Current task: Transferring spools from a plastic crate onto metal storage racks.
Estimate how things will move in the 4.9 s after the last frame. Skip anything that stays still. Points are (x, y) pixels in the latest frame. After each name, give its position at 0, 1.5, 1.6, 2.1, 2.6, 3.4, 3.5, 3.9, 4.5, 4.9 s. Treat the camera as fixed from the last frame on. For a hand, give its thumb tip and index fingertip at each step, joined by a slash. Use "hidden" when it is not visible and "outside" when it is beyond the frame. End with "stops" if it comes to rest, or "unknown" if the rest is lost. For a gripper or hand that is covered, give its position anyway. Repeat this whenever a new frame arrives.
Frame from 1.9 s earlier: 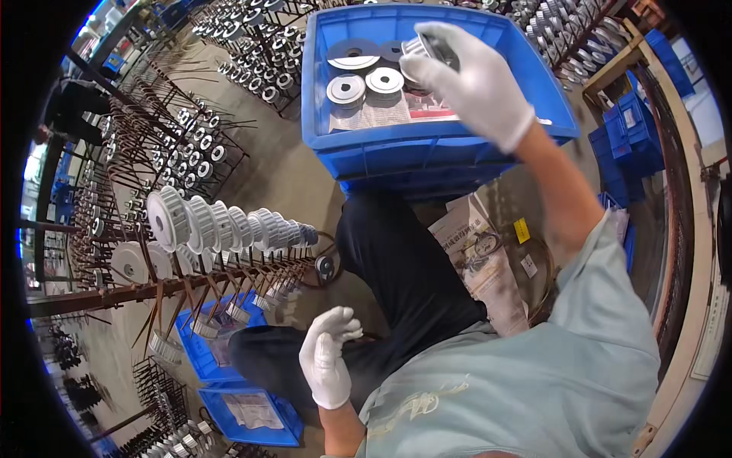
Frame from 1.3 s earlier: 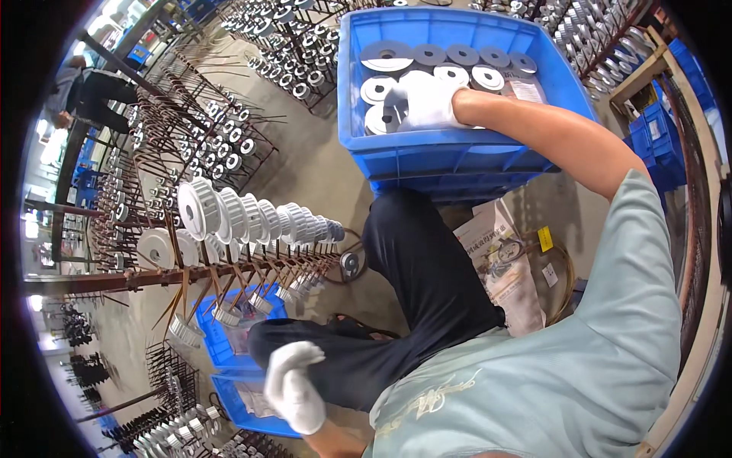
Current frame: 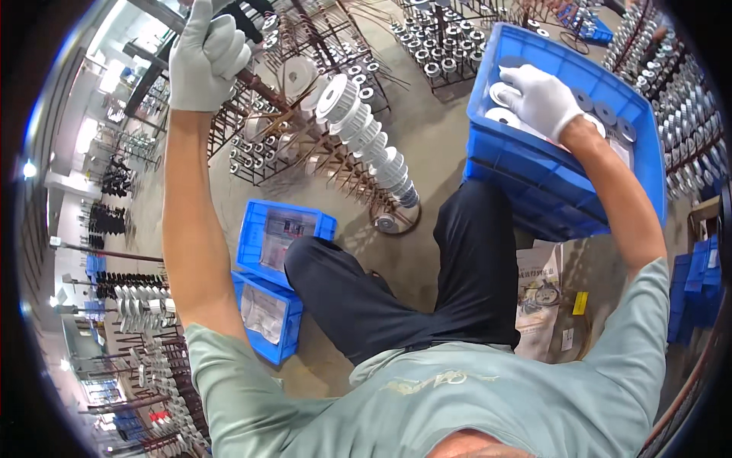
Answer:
silver toothed spool: (337, 100) (337, 101) (377, 72) (471, 163) (456, 201) (425, 224) (428, 222) (414, 235) (538, 125) (537, 131)
left hand: (208, 1)/outside (339, 111)/(341, 98) (336, 105)/(344, 98) (330, 104)/(332, 89) (445, 234)/(413, 181) (434, 249)/(401, 205) (439, 255)/(401, 207) (436, 271)/(397, 210) (412, 241)/(382, 184) (352, 209)/(339, 179)
right hand: (505, 96)/(503, 76) (341, 123)/(345, 77) (377, 95)/(392, 43) (519, 151)/(446, 157) (496, 188)/(448, 154) (463, 219)/(418, 193) (453, 235)/(425, 189) (411, 284)/(440, 190) (510, 161)/(538, 113) (529, 135)/(544, 120)

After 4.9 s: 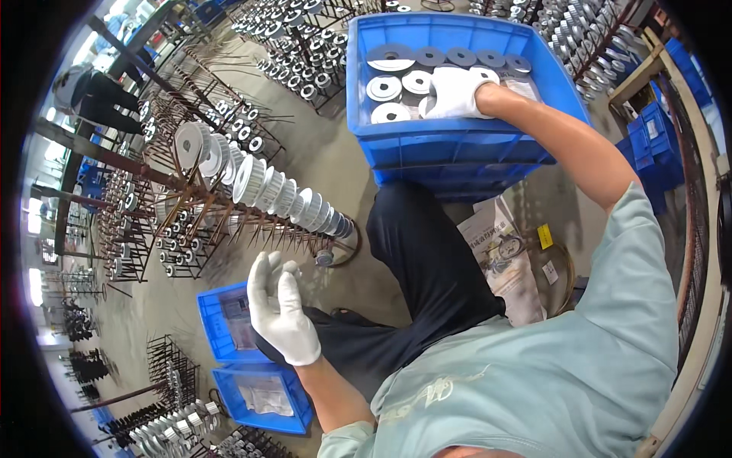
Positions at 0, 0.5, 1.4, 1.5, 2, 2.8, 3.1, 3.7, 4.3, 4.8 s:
silver toothed spool: (249, 180) (249, 180) (264, 180) (269, 177) (418, 87) (458, 102) stops
silver toothed spool: (269, 189) (269, 189) (269, 189) (269, 189) (269, 189) (269, 189) (269, 189) (399, 101) (512, 85) (506, 82)
left hand: (289, 277)/(263, 253) (242, 220)/(228, 203) (264, 190)/(259, 176) (272, 185)/(268, 172) (243, 189)/(248, 176) (265, 211)/(253, 192) (277, 192)/(264, 171) (254, 197)/(257, 188) (256, 198)/(261, 188) (271, 220)/(261, 206)
right hand: (428, 117)/(437, 94) (352, 141)/(346, 107) (266, 204)/(255, 160) (275, 199)/(264, 155) (419, 121)/(397, 54) (468, 97)/(469, 76) (335, 182)/(323, 141) (388, 148)/(373, 73) (513, 102)/(515, 81) (513, 95)/(514, 85)

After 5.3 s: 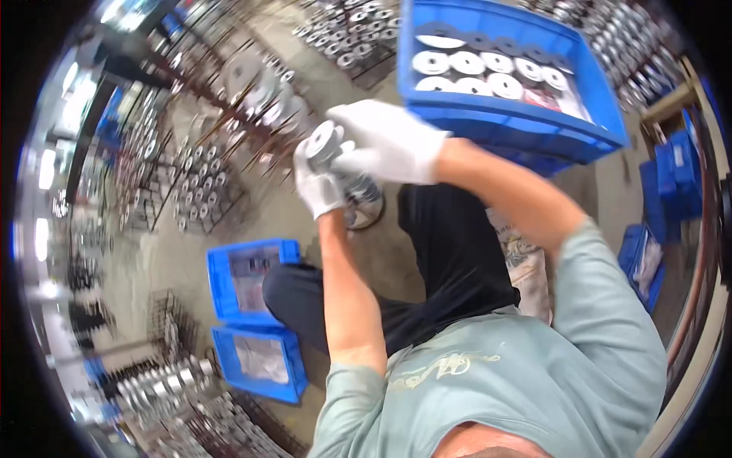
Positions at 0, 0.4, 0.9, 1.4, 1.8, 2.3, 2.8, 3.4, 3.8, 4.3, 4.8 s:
silver toothed spool: (325, 143) (350, 129) (556, 90) (532, 92) stops
silver toothed spool: (335, 165) (335, 165) (335, 165) (335, 165) (335, 165) (335, 156) (330, 161) (473, 169) (612, 69) (566, 106) (567, 110)
left hand: (318, 157)/(311, 140) (304, 164)/(301, 153) (302, 159)/(305, 148) (308, 177)/(298, 162) (319, 179)/(310, 163) (332, 182)/(322, 169) (328, 168)/(329, 164) (319, 169)/(318, 157) (305, 182)/(301, 173) (295, 195)/(290, 187) (293, 199)/(291, 195)
right hand: (346, 161)/(338, 118) (335, 146)/(336, 112) (547, 105)/(546, 84) (521, 102)/(534, 91) (475, 85)/(474, 64) (333, 181)/(337, 139) (333, 182)/(330, 137) (495, 138)/(450, 150) (617, 81)/(587, 41) (572, 123)/(569, 99) (587, 125)/(583, 97)

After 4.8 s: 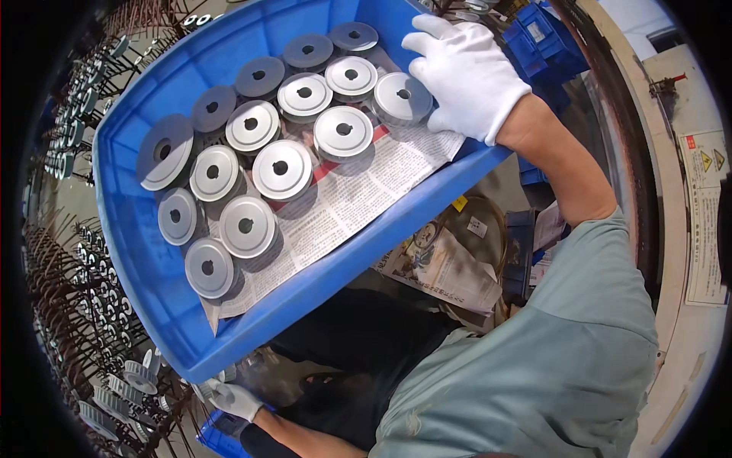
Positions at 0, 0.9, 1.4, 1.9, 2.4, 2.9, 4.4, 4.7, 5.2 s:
silver toothed spool: (281, 171) (281, 171) (281, 171) (281, 171) (281, 171) (277, 171) (346, 452) (363, 442) (344, 447)
left hand: (204, 379)/(200, 370) (206, 375)/(196, 365) (204, 373)/(197, 362) (203, 368)/(199, 355) (202, 371)/(197, 358) (205, 374)/(197, 361) outside/(316, 433) (306, 456)/(335, 415) outside/(325, 427)
right hand: (442, 97)/(422, 60) (366, 81)/(372, 68) (373, 80)/(377, 71) (312, 93)/(311, 91) (299, 103)/(297, 85) (308, 182)/(309, 130) (336, 428)/(344, 424) (338, 428)/(362, 416) (340, 427)/(343, 417)

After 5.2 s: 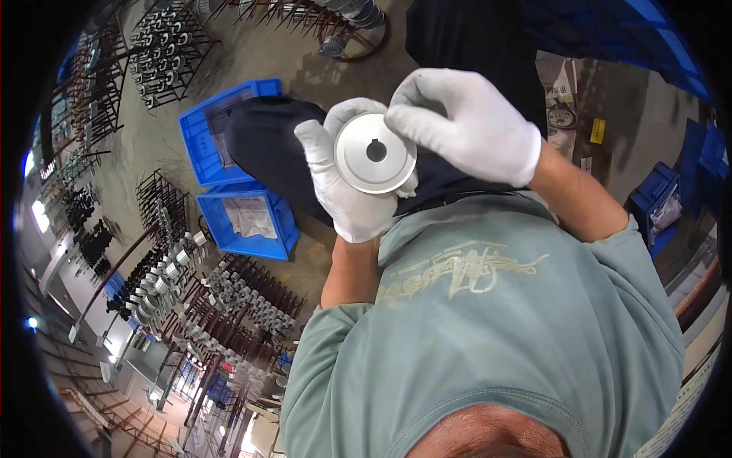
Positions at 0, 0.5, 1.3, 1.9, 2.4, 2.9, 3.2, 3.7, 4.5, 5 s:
silver toothed spool: (375, 152) (380, 158) (364, 145) (367, 145) (376, 132) (382, 120) (393, 128) (392, 133) hidden hidden
left hand: (286, 131)/(379, 109) (286, 139)/(374, 115) (276, 121)/(384, 108) (270, 141)/(352, 105) (318, 110)/(381, 84) (429, 137)/(317, 79) (438, 148)/(326, 85) (436, 159)/(331, 80) (417, 115)/(367, 58) (371, 122)/(345, 79)
right hand: (399, 123)/(406, 124) (401, 129)/(406, 123) (439, 103)/(438, 95) (392, 149)/(388, 120) (411, 95)/(398, 105) (418, 111)/(385, 94) (416, 108)/(395, 101) (409, 121)/(402, 105) unknown

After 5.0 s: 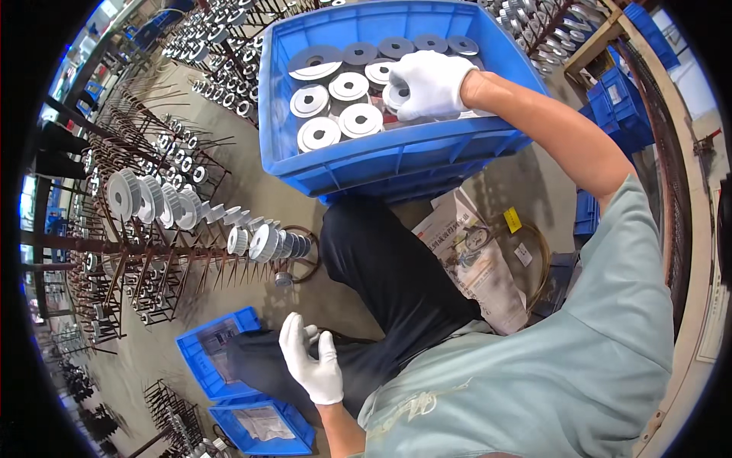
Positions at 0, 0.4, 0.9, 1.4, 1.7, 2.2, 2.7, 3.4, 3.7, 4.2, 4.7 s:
silver toothed spool: (265, 243) (265, 243) (265, 243) hidden hidden hidden (399, 249) (477, 114) (475, 120) hidden hidden
left hand: (328, 338)/(299, 317) (315, 320)/(293, 301) (263, 264)/(258, 251) (259, 255)/(256, 239) (251, 259)/(253, 244) (242, 286)/(243, 276) (250, 268)/(248, 260) (254, 266)/(251, 256) (252, 264)/(250, 255) (265, 264)/(258, 252) (277, 260)/(281, 252)
right hand: (409, 111)/(409, 90) (407, 107)/(410, 90) (305, 231)/(288, 207) (260, 263)/(260, 246) (259, 258)/(263, 244) (247, 269)/(246, 260) (416, 221)/(359, 244) (477, 133)/(481, 108) (477, 143)/(482, 110) (499, 120)/(479, 100) (326, 258)/(304, 229)

